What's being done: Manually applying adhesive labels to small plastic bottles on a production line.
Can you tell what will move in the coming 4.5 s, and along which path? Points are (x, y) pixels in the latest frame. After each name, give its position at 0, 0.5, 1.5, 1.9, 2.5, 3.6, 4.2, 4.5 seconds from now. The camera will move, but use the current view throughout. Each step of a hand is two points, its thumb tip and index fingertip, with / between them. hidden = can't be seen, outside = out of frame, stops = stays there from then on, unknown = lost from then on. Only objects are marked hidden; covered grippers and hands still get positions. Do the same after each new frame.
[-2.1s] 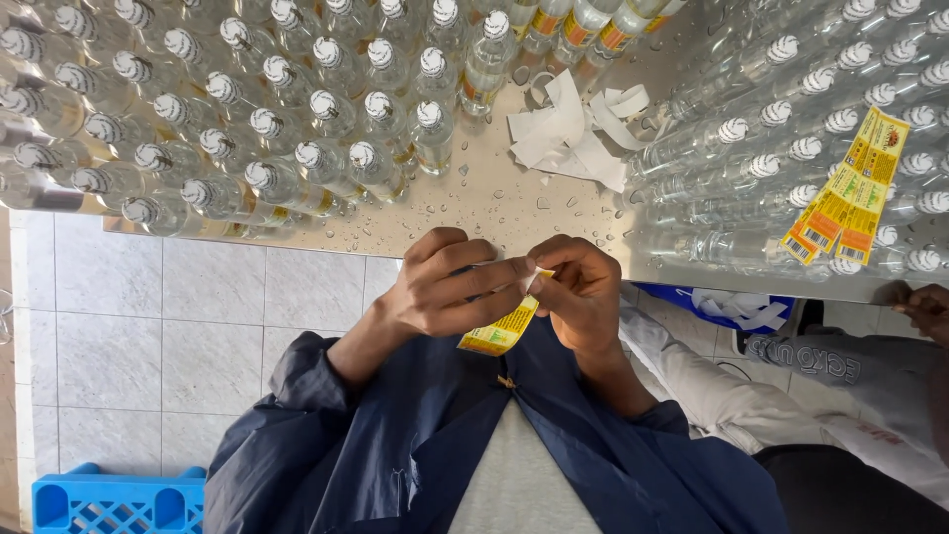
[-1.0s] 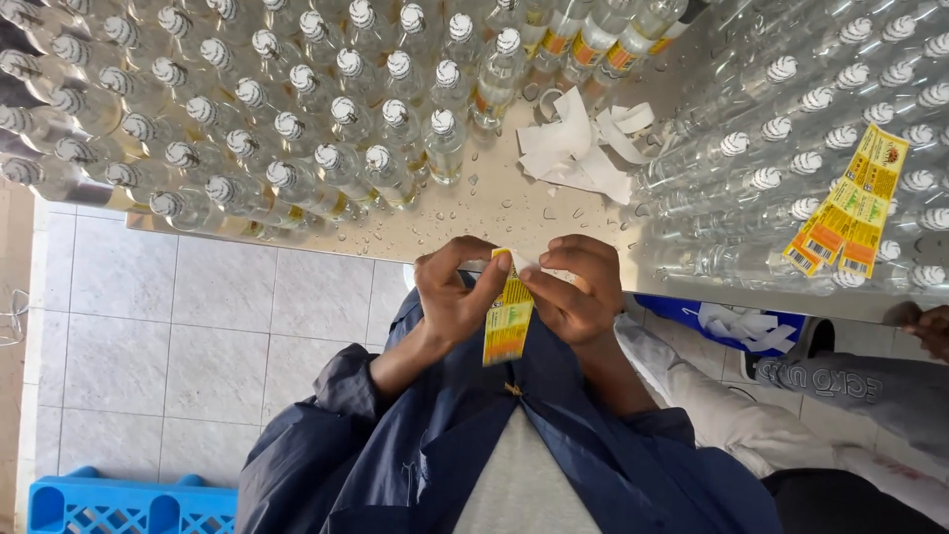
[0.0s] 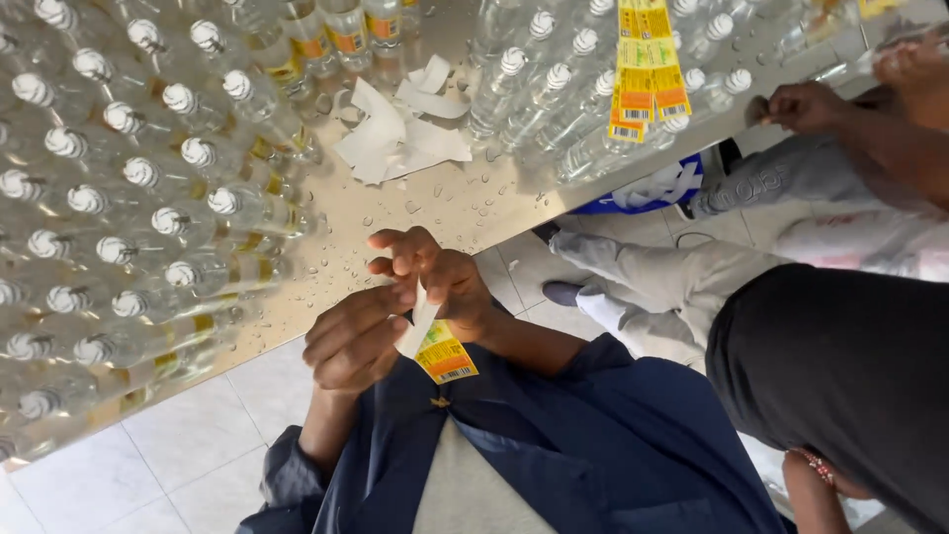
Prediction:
yellow adhesive label: (442, 350) (492, 330) (584, 265) (458, 281) (432, 281) (394, 240) (449, 268) (330, 301)
clear plastic bottle with white cap: hidden hidden (450, 126) (375, 227) (344, 235) (329, 205) (346, 247) (260, 321)
white backing paper strip: (420, 320) (511, 289) (563, 269) hidden hidden hidden hidden (447, 125)
left hand: (411, 315)/(411, 316) (474, 296)/(476, 285) (458, 157)/(438, 115) (354, 249)/(362, 205) (320, 271)/(332, 207) (314, 251)/(315, 213) (410, 296)/(322, 237) (293, 331)/(259, 297)
right hand: (437, 312)/(436, 308) (550, 303)/(561, 299) (584, 249)/(611, 218) (429, 280)/(402, 254) (403, 286)/(360, 263) (370, 341)/(343, 304) (424, 261)/(409, 253) (440, 118)/(450, 102)

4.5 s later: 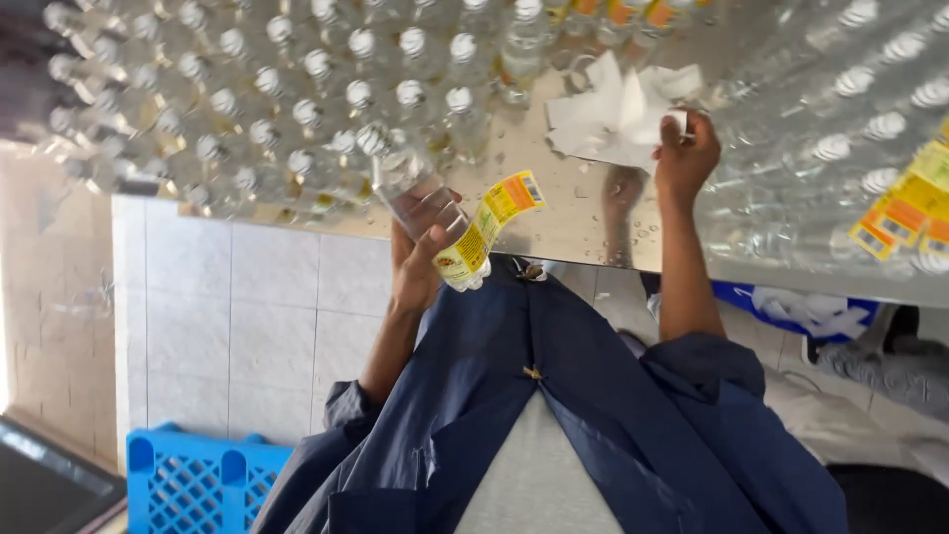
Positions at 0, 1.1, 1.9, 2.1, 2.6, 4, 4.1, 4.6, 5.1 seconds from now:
yellow adhesive label: (486, 225) (497, 334) (375, 235) (353, 217) (347, 221) stops
clear plastic bottle with white cap: (426, 208) (526, 268) (291, 247) (326, 218) stops
yellow adhesive label: (934, 200) (934, 200) (934, 200) (934, 200) outside (567, 223) (565, 225) (577, 285) (583, 287)
white backing paper strip: hidden hidden hidden hidden hidden (568, 223) (565, 225) (581, 284) (586, 286)
left hand: (445, 232)/(430, 188) (510, 261)/(543, 208) (292, 246)/(262, 241) (317, 209)/(262, 216) (379, 250)/(361, 250) (546, 300)/(580, 308) (542, 300)/(581, 307) (553, 292)/(584, 301) (550, 297)/(585, 306)
right hand: (658, 121)/(678, 111) (548, 334)/(480, 291) (576, 226)/(568, 235) (861, 219)/(855, 228) outside (588, 299)/(589, 309) (589, 296)/(589, 307) (580, 280)/(587, 297) (589, 285)/(598, 291)

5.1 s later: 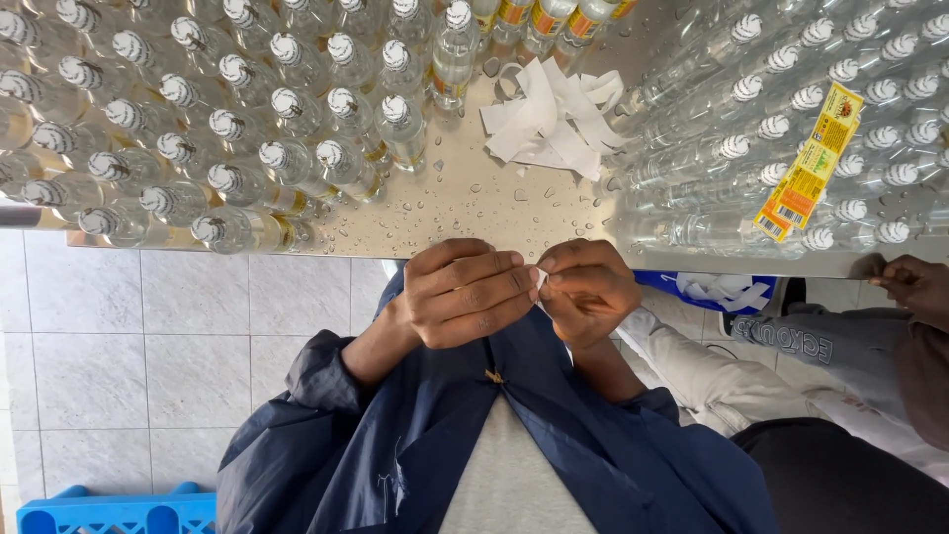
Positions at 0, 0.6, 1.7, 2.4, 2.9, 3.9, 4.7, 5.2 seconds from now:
yellow adhesive label: (537, 279) (524, 299) (503, 319) (509, 323) (521, 331) (536, 328) (504, 317) (517, 292)
white backing paper strip: (540, 277) hidden hidden hidden hidden (523, 324) (503, 305) (525, 270)
left hand: (508, 291)/(542, 297) (508, 291)/(527, 303) (505, 284)/(511, 283) (515, 294)/(523, 293) (514, 303)/(520, 301) (503, 323)/(505, 347) (473, 305)/(478, 307) (517, 304)/(513, 299)
right hand: (540, 278)/(550, 283) (526, 290)/(539, 283) (529, 293)/(530, 284) (519, 297)/(528, 293) (532, 320)/(538, 300) (568, 320)/(538, 321) (511, 285)/(522, 280) (524, 290)/(531, 299)

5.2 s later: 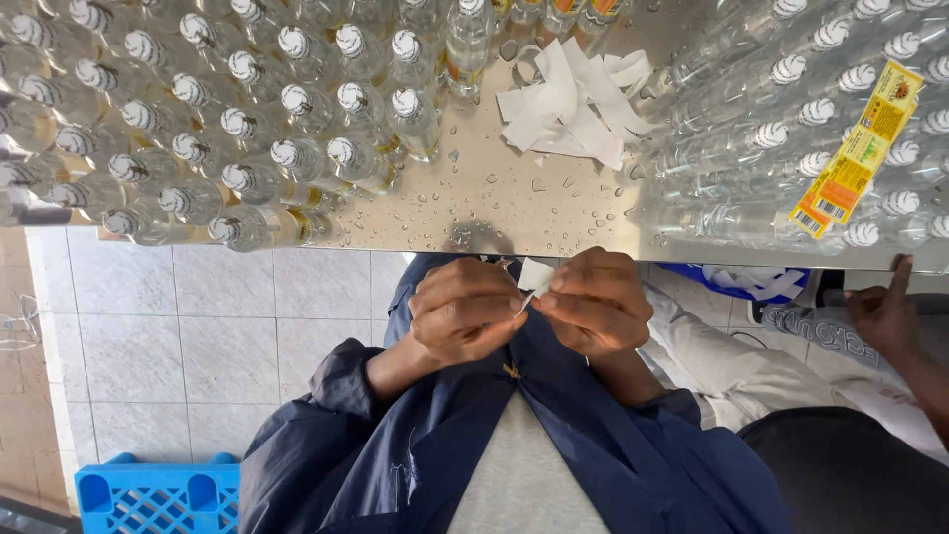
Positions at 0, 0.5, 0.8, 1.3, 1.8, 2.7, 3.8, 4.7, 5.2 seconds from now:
yellow adhesive label: (525, 303) (518, 291) (507, 303) (540, 336) (573, 305) (704, 378) (598, 273) (583, 265) (590, 235)
clear plastic bottle with white cap: hidden hidden hidden hidden hidden hidden (568, 187) (575, 190) (553, 166)
white backing paper strip: (535, 276) (525, 271) (532, 281) (540, 333) (570, 302) hidden hidden hidden hidden
left hand: (525, 313)/(522, 308) (513, 296)/(516, 293) (495, 306)/(525, 299) (519, 324)/(534, 333) (549, 293)/(559, 289) (667, 202)/(673, 153) (539, 219)/(553, 173) (561, 281)/(559, 181) (514, 175)/(538, 153)
right hand: (535, 294)/(542, 305) (545, 298)/(520, 303) (541, 295)/(529, 309) (552, 347)/(567, 342) (685, 300)/(704, 248) (718, 381)/(734, 378) (562, 260)/(568, 256) (561, 255)/(580, 258) (522, 269)/(537, 228)

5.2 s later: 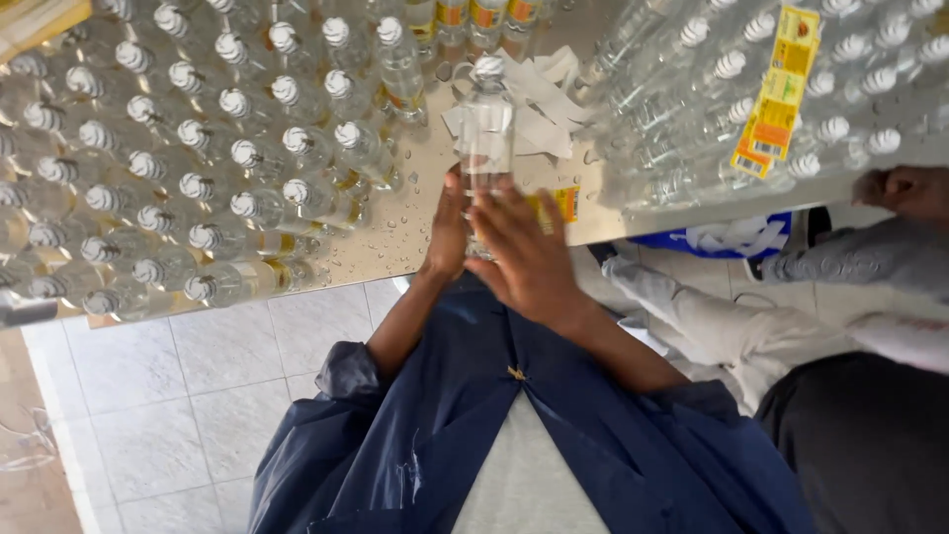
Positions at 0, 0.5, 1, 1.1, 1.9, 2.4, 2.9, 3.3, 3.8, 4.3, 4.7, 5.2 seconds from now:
yellow adhesive label: (534, 211) (559, 235) (441, 244) (436, 234) (446, 218) (459, 244) (465, 269) (480, 285) (482, 262) (450, 238) (464, 191) (472, 238)
clear plastic bottle with white cap: (486, 156) (483, 169) (386, 213) (359, 224) (383, 219) (392, 233) (388, 260) (392, 267) (396, 259) (393, 232) (407, 203) (429, 203)
white backing paper strip: hidden hidden (498, 198) (509, 160) hidden hidden hidden hidden hidden hidden hidden hidden
left hand: (448, 170)/(473, 148) (504, 255)/(485, 169) (427, 261)/(394, 206) (394, 259)/(371, 214) (441, 212)/(383, 203) (424, 261)/(413, 212) (411, 256)/(375, 243) (416, 266)/(388, 249) (421, 261)/(406, 246) (424, 228)/(378, 217) (453, 197)/(380, 185) (431, 160)/(374, 161)
right hand: (476, 255)/(477, 213) (536, 219)/(508, 193) (518, 173)/(522, 167) (530, 138)/(537, 133) (431, 264)/(457, 194) (488, 185)/(481, 180) (507, 243)/(514, 236) (529, 251)/(538, 246) (526, 210)/(537, 208) (569, 186)/(570, 175) (450, 290)/(460, 220) (452, 255)/(469, 193)

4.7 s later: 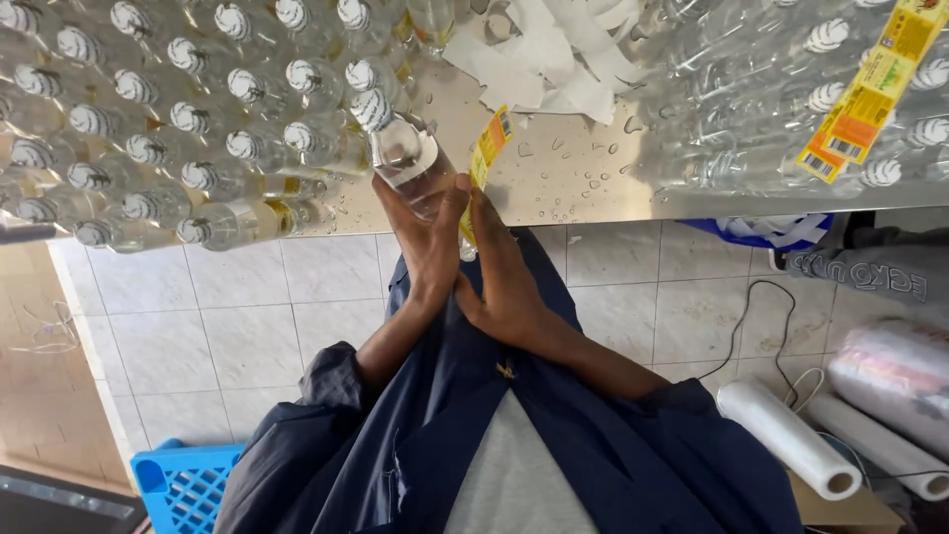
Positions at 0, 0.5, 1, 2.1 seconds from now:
yellow adhesive label: (483, 166) (485, 218) (495, 232) hidden
clear plastic bottle with white cap: (418, 172) (443, 173) (476, 170) (289, 246)
left hand: (469, 175)/(391, 147) (450, 131)/(387, 117) (485, 148)/(459, 105) (274, 226)/(270, 225)
right hand: (455, 270)/(475, 199) (462, 229)/(489, 166) (475, 246)/(473, 192) (504, 200)/(499, 207)

